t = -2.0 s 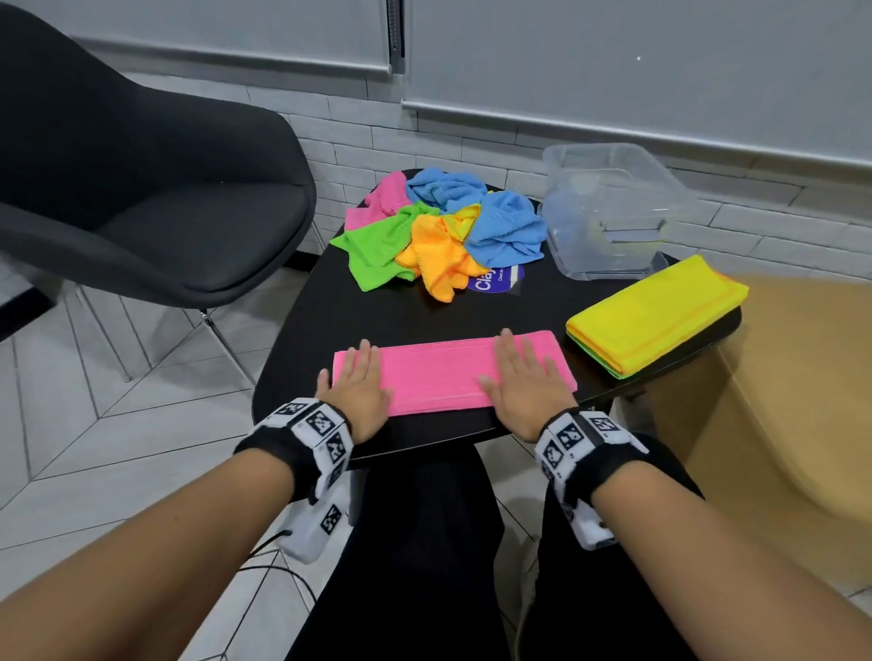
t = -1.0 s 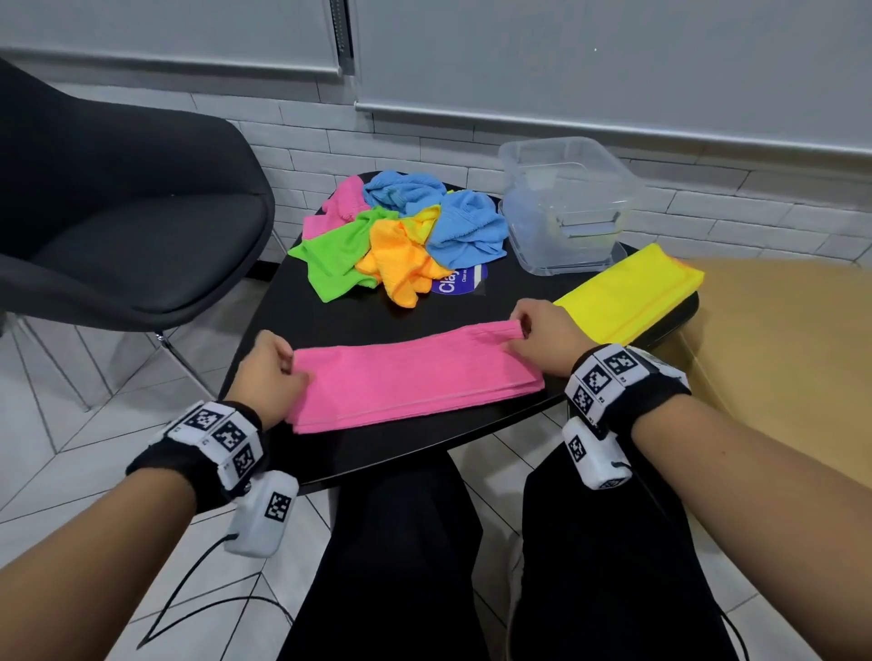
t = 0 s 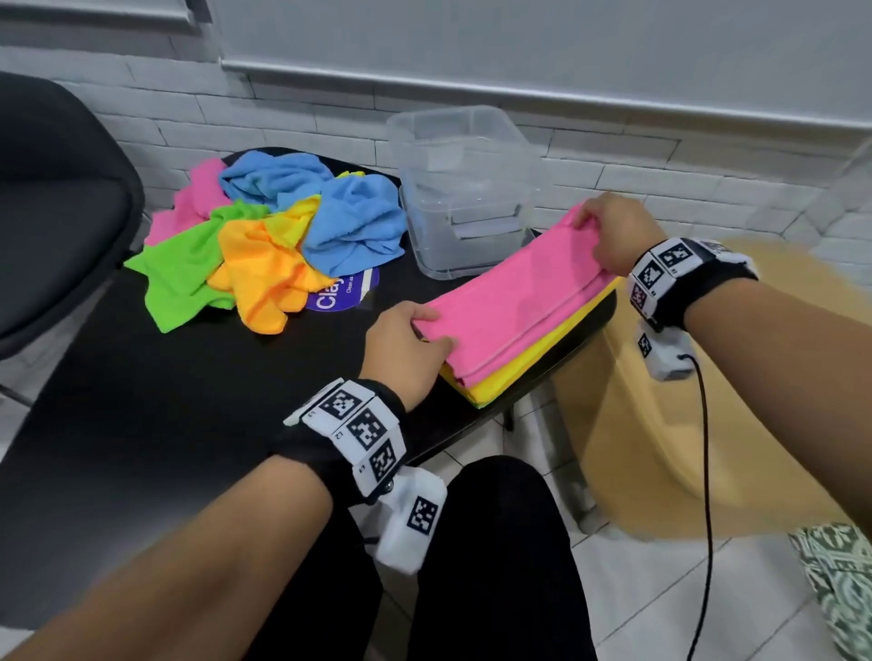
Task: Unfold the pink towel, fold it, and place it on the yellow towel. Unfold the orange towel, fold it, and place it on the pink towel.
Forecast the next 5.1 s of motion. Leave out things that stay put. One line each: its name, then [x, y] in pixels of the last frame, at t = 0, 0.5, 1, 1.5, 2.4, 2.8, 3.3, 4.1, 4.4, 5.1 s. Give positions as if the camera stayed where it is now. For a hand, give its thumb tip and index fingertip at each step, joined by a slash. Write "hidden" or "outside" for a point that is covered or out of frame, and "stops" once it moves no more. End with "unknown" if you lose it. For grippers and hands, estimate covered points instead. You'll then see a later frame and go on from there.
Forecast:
orange towel: [266, 273] [266, 273] [266, 273] [266, 273] [247, 266] [247, 268] [213, 284] [256, 436] [263, 441] [249, 455]
left hand: [452, 338]/[441, 315] [470, 359]/[448, 315] [495, 369]/[465, 321] [339, 364]/[296, 307] [212, 428]/[160, 363] [210, 428]/[159, 363] [226, 352]/[120, 244] [138, 396]/[133, 362] [196, 419]/[202, 377] [152, 444]/[128, 436]
right hand: [614, 242]/[575, 230] [564, 262]/[568, 241] [507, 301]/[547, 265] [487, 311]/[496, 298] [273, 303]/[270, 272] [279, 291]/[273, 273] [214, 188]/[233, 187] [297, 313]/[295, 299] [311, 412]/[302, 367] [345, 404]/[361, 383]

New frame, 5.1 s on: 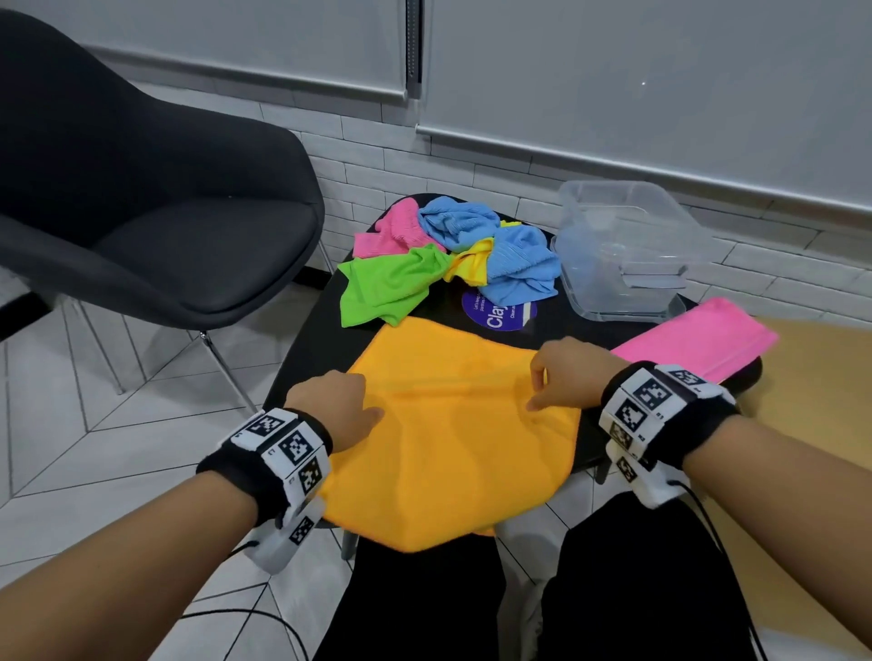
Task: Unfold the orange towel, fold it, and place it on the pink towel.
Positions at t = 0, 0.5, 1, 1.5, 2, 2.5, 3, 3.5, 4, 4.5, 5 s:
orange towel: [447, 429] [442, 430] [460, 398] [456, 393] [441, 402] [452, 412] [451, 391] stops
left hand: [381, 403]/[356, 395] [439, 437]/[408, 391] [409, 360]/[419, 334] [437, 526]/[451, 472] [373, 465]/[375, 461] [338, 432]/[332, 438] [345, 383]/[338, 392] [383, 390]/[383, 346] [392, 437]/[361, 391] [356, 336]/[344, 316] [349, 335]/[350, 334]
right hand: [527, 405]/[539, 391] [455, 375]/[439, 344] [498, 350]/[541, 339] [567, 394]/[525, 383] [538, 497]/[515, 425] [571, 423]/[582, 421] [555, 382]/[551, 367] [508, 381]/[505, 342] [511, 419]/[544, 378] [531, 327]/[528, 318] [508, 337]/[490, 317]

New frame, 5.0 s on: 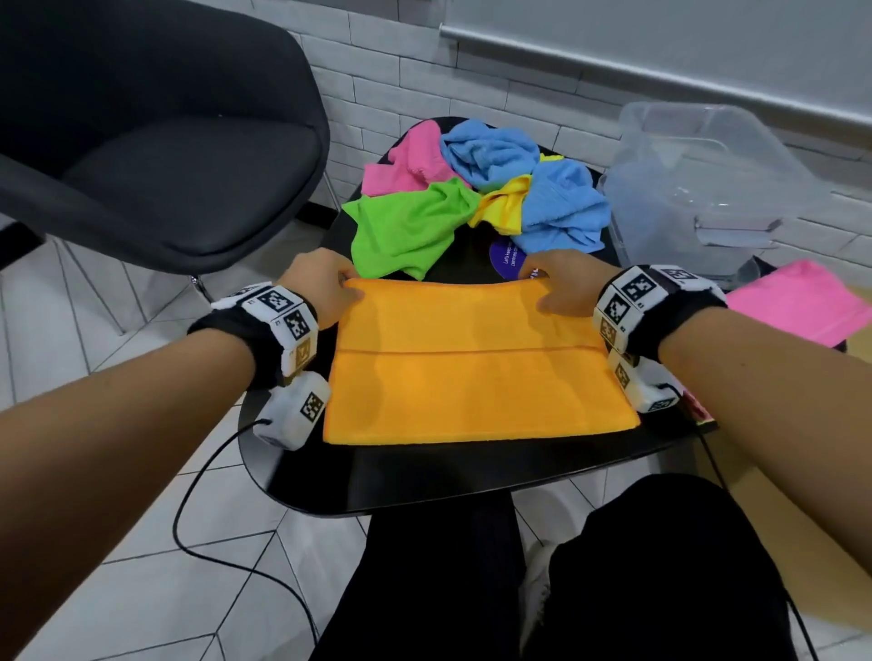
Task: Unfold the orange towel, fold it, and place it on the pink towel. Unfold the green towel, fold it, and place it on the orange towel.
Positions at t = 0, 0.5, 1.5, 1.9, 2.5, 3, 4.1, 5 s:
orange towel: [470, 363] [473, 382] [476, 392] [468, 391] [461, 393] [575, 361] [728, 338] [756, 343]
left hand: [355, 291]/[357, 289] [346, 331]/[354, 331] [430, 405]/[430, 355] [403, 399]/[381, 351] [359, 386]/[346, 372] [452, 331]/[422, 306] [680, 352]/[672, 328] [716, 363]/[672, 303]
right hand: [544, 301]/[523, 275] [603, 336]/[607, 331] [478, 404]/[485, 353] [530, 386]/[551, 341] [576, 377]/[576, 350] [705, 319]/[741, 290] [833, 295]/[808, 271] [776, 294]/[799, 275]

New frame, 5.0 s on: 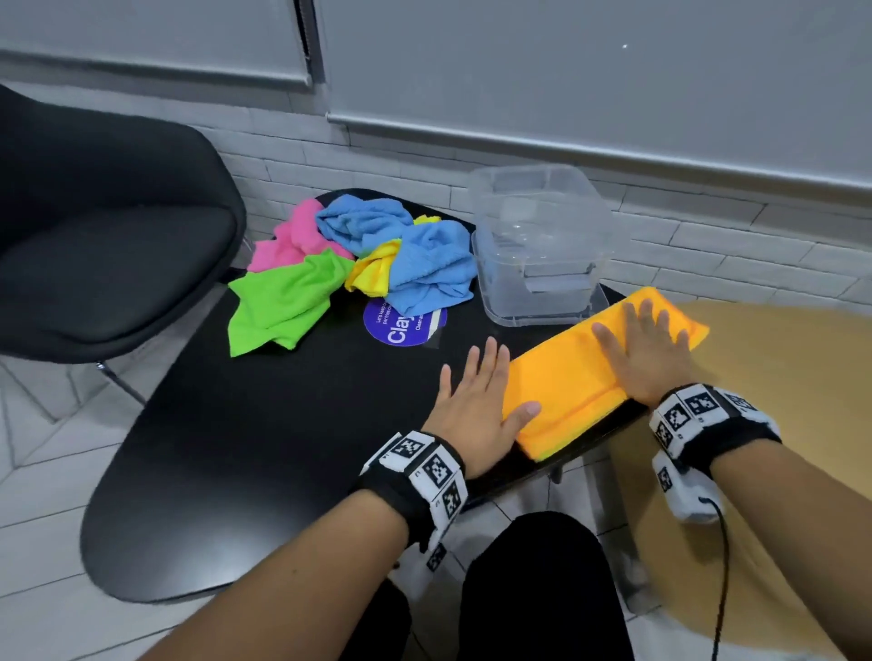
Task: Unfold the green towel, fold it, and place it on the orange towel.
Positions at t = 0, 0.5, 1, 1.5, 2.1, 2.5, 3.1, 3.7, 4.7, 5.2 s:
green towel: [283, 301] [283, 301] [276, 297] [285, 303] [322, 422] [321, 433] [336, 406] [342, 455] [341, 401] [326, 420]
left hand: [532, 400]/[502, 347] [280, 420]/[233, 358] [267, 440]/[222, 379] [267, 438]/[220, 378] [265, 444]/[259, 447] [248, 439]/[226, 446] [171, 307]/[155, 294] [283, 486]/[294, 452] [266, 442]/[273, 392] [206, 612]/[243, 492]
right hand: [598, 327]/[630, 305] [454, 293]/[447, 274] [271, 344]/[269, 302] [292, 332]/[283, 322] [330, 456]/[308, 451] [390, 441]/[382, 444] [415, 307]/[414, 307] [402, 464]/[395, 430] [379, 436]/[406, 343] [429, 561]/[417, 450]

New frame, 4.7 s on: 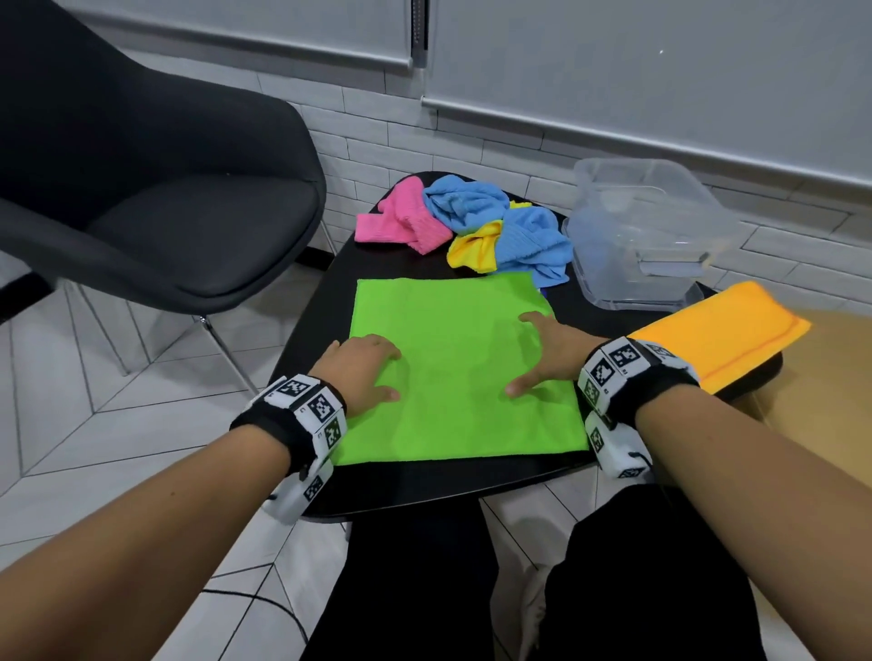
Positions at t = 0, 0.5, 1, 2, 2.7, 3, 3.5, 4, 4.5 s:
green towel: [456, 365] [459, 380] [465, 407] [462, 379] [469, 375] [465, 383] [437, 381] stops
left hand: [401, 393]/[401, 350] [370, 531]/[390, 434] [349, 470]/[349, 474] [367, 371]/[348, 368] [447, 410]/[435, 367] [426, 417]/[390, 372] [378, 410]/[345, 373] [342, 332]/[340, 303] [347, 343]/[344, 318]
right hand: [507, 396]/[520, 316] [561, 508]/[543, 412] [597, 446]/[602, 456] [583, 380]/[581, 358] [465, 404]/[475, 364] [517, 408]/[554, 370] [484, 401]/[518, 358] [520, 313]/[512, 293] [503, 317]/[504, 308]

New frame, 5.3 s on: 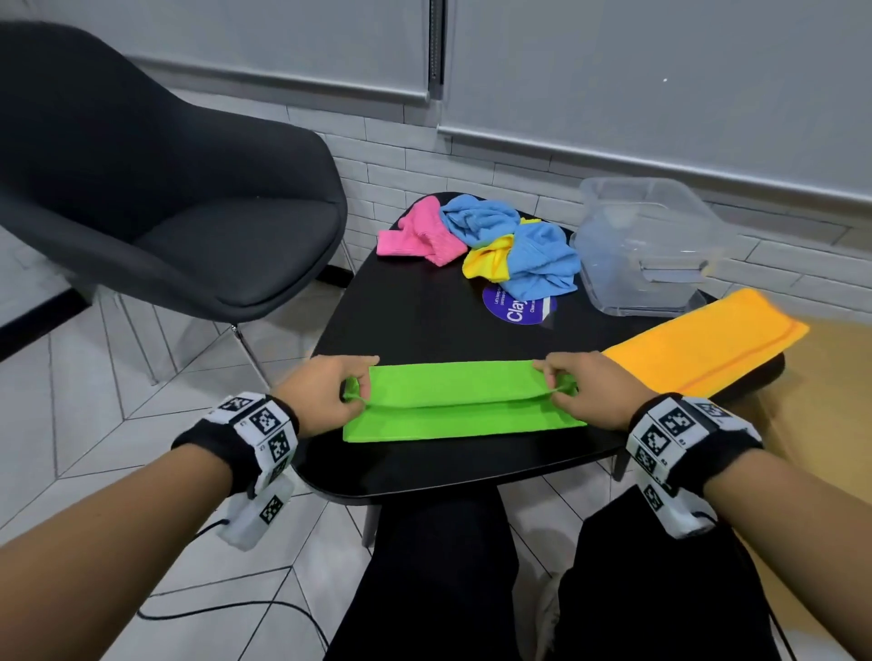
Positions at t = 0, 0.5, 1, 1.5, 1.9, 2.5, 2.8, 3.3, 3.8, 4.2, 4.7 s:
green towel: [461, 401] [457, 403] [463, 401] [454, 404] [466, 408] [552, 347] [676, 350] [710, 337] [703, 351] [695, 351] [689, 353]
left hand: [359, 404]/[364, 401] [374, 431]/[359, 430] [433, 399]/[422, 361] [387, 390]/[349, 364] [375, 397]/[362, 384] [460, 312]/[468, 277] [586, 333]/[599, 334] [651, 350]/[642, 336] [661, 360]/[660, 326] [709, 374]/[673, 338] [701, 377]/[666, 345]
right hand: [555, 399]/[557, 393] [556, 422]/[556, 424] [449, 400]/[455, 366] [519, 394]/[532, 362] [558, 386]/[547, 357] [643, 310]/[668, 295] [770, 306]/[791, 293] [801, 293]/[769, 281] [753, 305]/[754, 286] [694, 318]/[718, 299] [692, 324]/[721, 303]

